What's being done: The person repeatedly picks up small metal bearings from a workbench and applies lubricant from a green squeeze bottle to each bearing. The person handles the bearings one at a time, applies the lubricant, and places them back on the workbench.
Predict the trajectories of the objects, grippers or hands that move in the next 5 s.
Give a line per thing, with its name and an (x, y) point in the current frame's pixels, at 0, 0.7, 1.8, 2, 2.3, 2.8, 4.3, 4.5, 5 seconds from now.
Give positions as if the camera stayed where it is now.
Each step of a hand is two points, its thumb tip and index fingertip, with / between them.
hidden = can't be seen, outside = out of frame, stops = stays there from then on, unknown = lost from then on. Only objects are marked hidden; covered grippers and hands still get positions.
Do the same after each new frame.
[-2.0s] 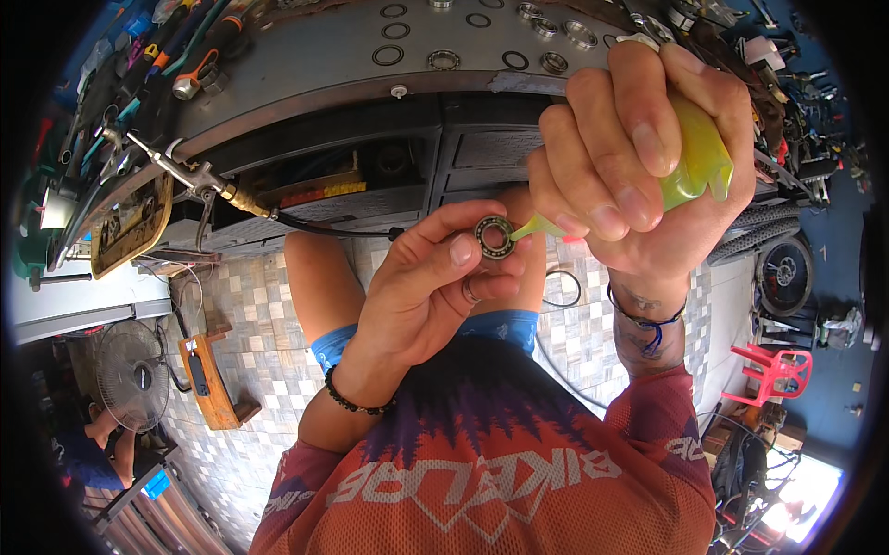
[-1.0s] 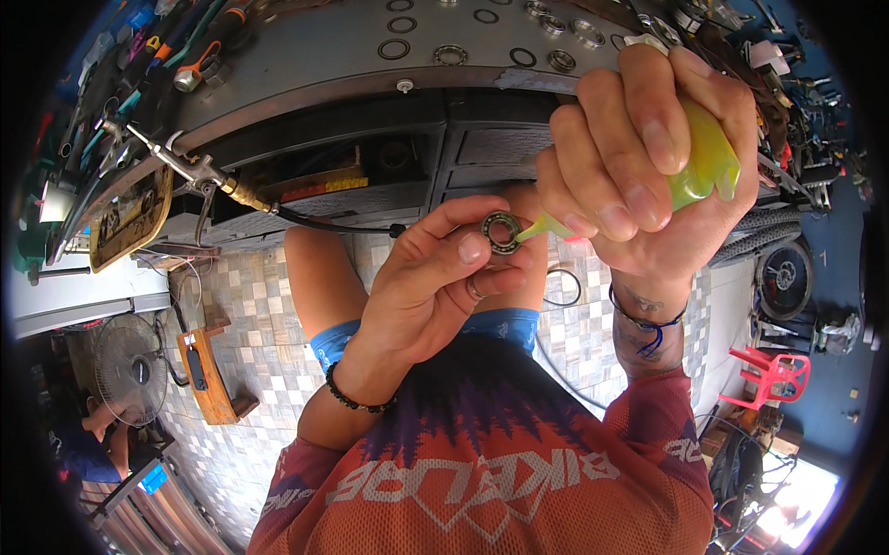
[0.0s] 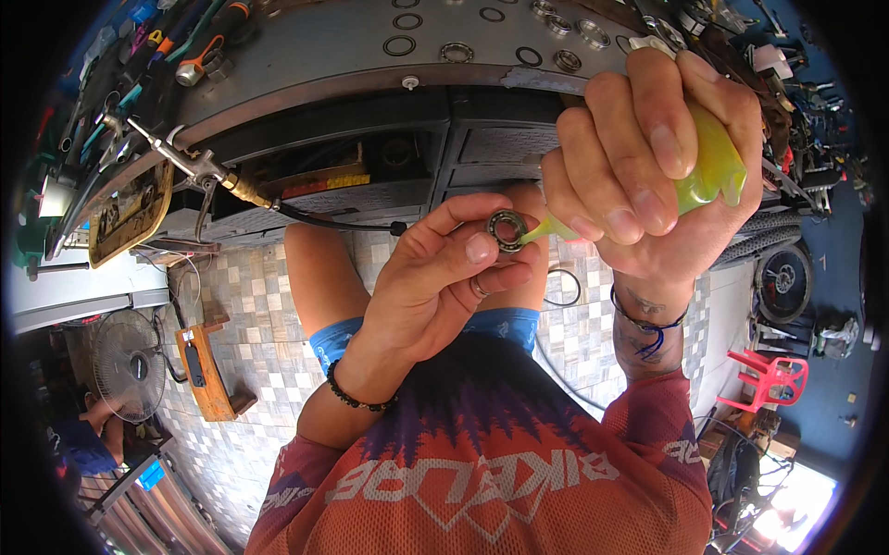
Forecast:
small metal ball bearing: (507, 230) (508, 230) (510, 231) (511, 232) (511, 232) (520, 242) (527, 255) (525, 248) (526, 248)
left hand: (474, 239)/(500, 200) (479, 239)/(503, 200) (487, 248)/(500, 202) (490, 250)/(498, 203) (493, 252)/(498, 204) (493, 249)/(516, 207) (495, 256)/(524, 221) (495, 248)/(523, 216) unknown

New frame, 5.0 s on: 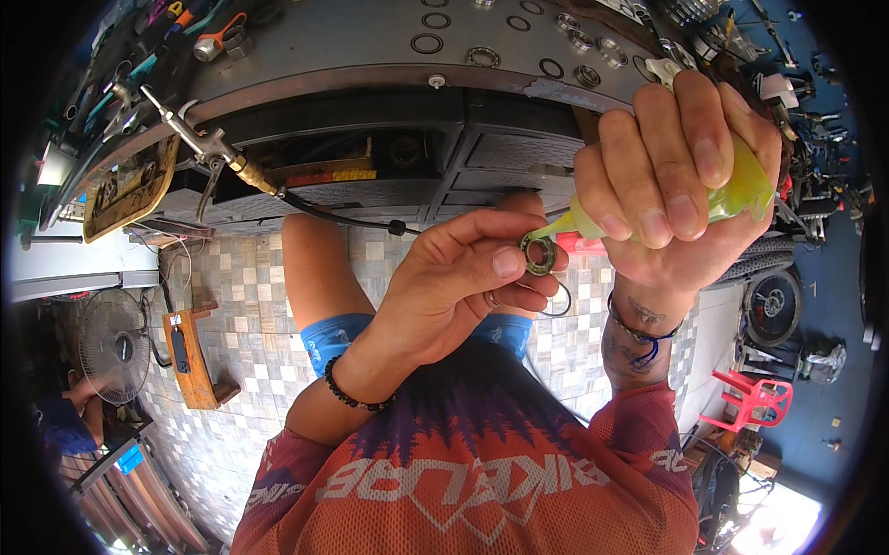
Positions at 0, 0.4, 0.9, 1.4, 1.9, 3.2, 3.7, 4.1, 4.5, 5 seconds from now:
green squeeze bottle: (694, 194) (697, 194) (696, 193) (696, 192) (696, 192) hidden (694, 200) (691, 194) (672, 229) (594, 306)
small metal ball bearing: (537, 254) (538, 254) (536, 253) (535, 253) (533, 254) (531, 251) (532, 249) (532, 250) (481, 242) (485, 12)

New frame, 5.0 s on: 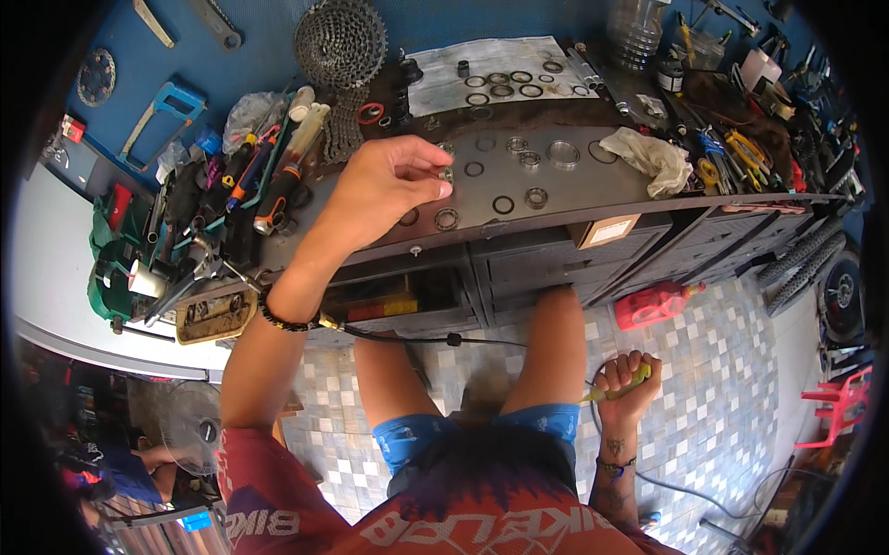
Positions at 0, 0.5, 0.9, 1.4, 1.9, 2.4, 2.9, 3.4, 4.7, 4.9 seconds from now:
green squeeze bottle: (624, 383) (620, 370) (611, 370) (625, 357) (629, 351) hidden hidden hidden (696, 371) (688, 360)
small wooden stool: (285, 413) (285, 413) (285, 413) (285, 413) (285, 413) (235, 445) (248, 446) (291, 452) (313, 450) (313, 450)
left hand: (447, 189)/(446, 167) (426, 194)/(427, 167) (431, 210)/(457, 188) (207, 328)/(197, 317) (262, 403)/(258, 399) (288, 450)/(264, 449) (292, 459)/(275, 446) (337, 452)/(306, 448) (327, 426)/(326, 423) (332, 382)/(328, 374)
right hand: (649, 352)/(636, 369) (645, 336)/(632, 357) (639, 334)/(624, 357) (648, 322)/(638, 342) (645, 309)/(629, 331) (598, 286)/(586, 302) (598, 282)/(586, 293) (602, 290)/(588, 295) (715, 341)/(693, 350) (714, 337)/(696, 347)

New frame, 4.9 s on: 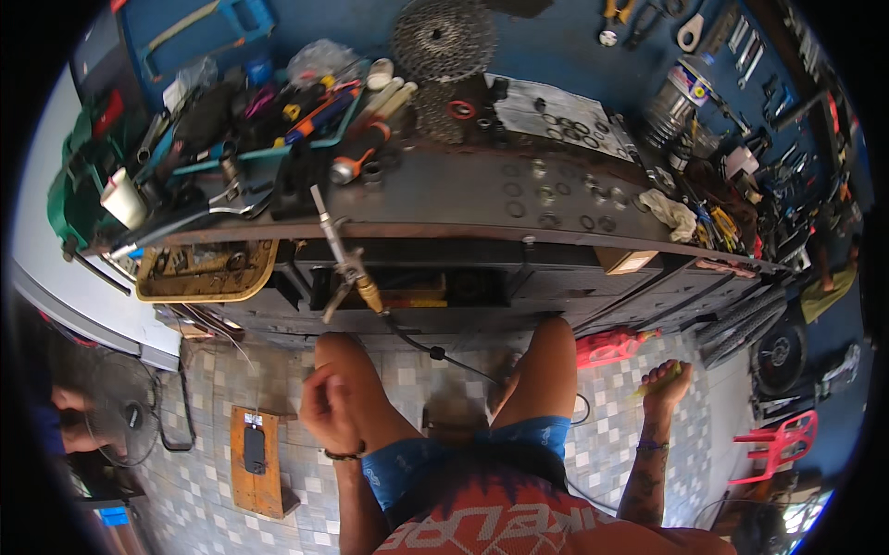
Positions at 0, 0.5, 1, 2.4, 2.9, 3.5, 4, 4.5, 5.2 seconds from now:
green squeeze bottle: (663, 379) (672, 363) (666, 381) (667, 231) (653, 127) hidden hidden (735, 327) (673, 258)
small metal ball bearing: (549, 221) (551, 223) (533, 184) (555, 333) (540, 319) (542, 332) (489, 332) (552, 325) (564, 333)
left hand: (338, 379)/(333, 369) (544, 223)/(567, 212) (551, 195)/(527, 192) (531, 330)/(556, 299) (518, 319)/(546, 299) (523, 328)/(547, 312) (472, 328)/(494, 320) (535, 320)/(560, 307) (541, 323)/(570, 309)
right hand: (684, 360)/(670, 368) (696, 342)/(683, 355) (690, 358)/(679, 372) (662, 147)/(656, 233) (659, 35)/(625, 99) (830, 296)/(819, 301) (647, 548)/(639, 551) (764, 303)/(745, 318) (679, 188)/(669, 261)

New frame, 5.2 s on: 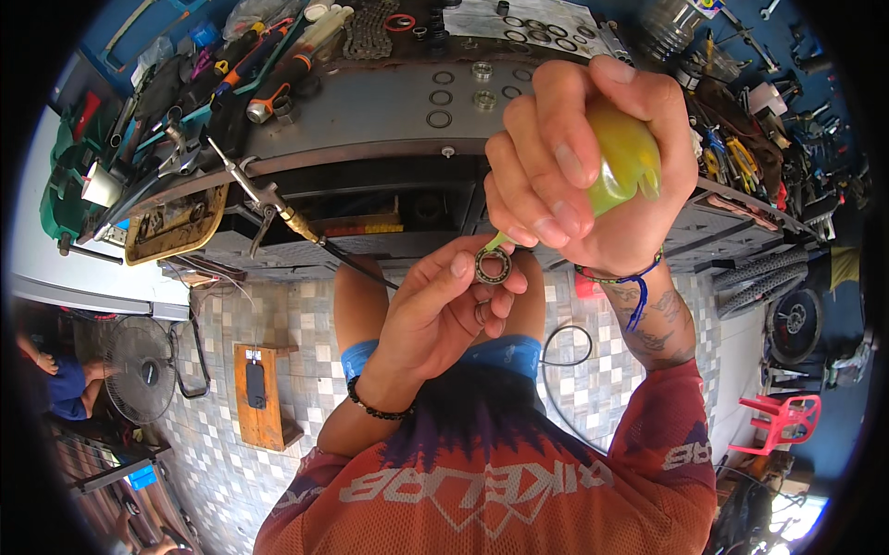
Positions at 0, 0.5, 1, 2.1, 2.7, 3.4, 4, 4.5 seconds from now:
right hand: (614, 50)/(598, 167) (608, 37)/(584, 156) (608, 33)/(584, 154) (618, 39)/(598, 155) (607, 38)/(586, 153) (609, 37)/(593, 152) stops

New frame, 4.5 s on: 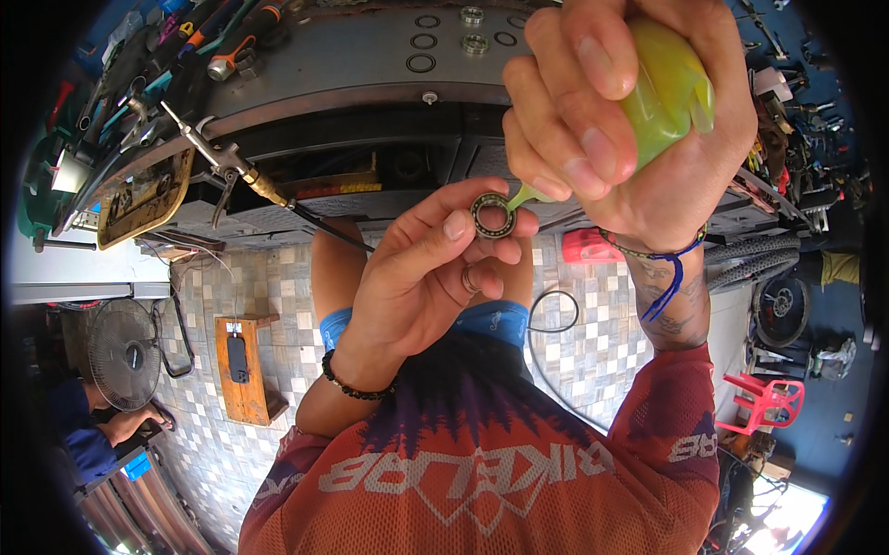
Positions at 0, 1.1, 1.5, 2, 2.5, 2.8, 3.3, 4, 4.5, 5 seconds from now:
small metal ball bearing: (493, 215) (491, 211) (492, 208) (496, 206) (497, 205) (499, 204) (500, 203) (502, 201) (506, 202) (509, 202)
left hand: (450, 213)/(498, 178) (454, 212)/(495, 180) (455, 209)/(494, 173) (460, 210)/(494, 171) (468, 215)/(492, 172) (472, 215)/(493, 173) (475, 216)/(491, 173) (484, 222)/(490, 172) (496, 227)/(491, 178) (503, 232)/(490, 181)
right hand: outside/(632, 84) outside/(639, 94) outside/(641, 93) outside/(643, 90) outside/(643, 100) outside/(637, 94) outside/(646, 97) outside/(649, 93) outside/(644, 99) (660, 5)/(637, 101)

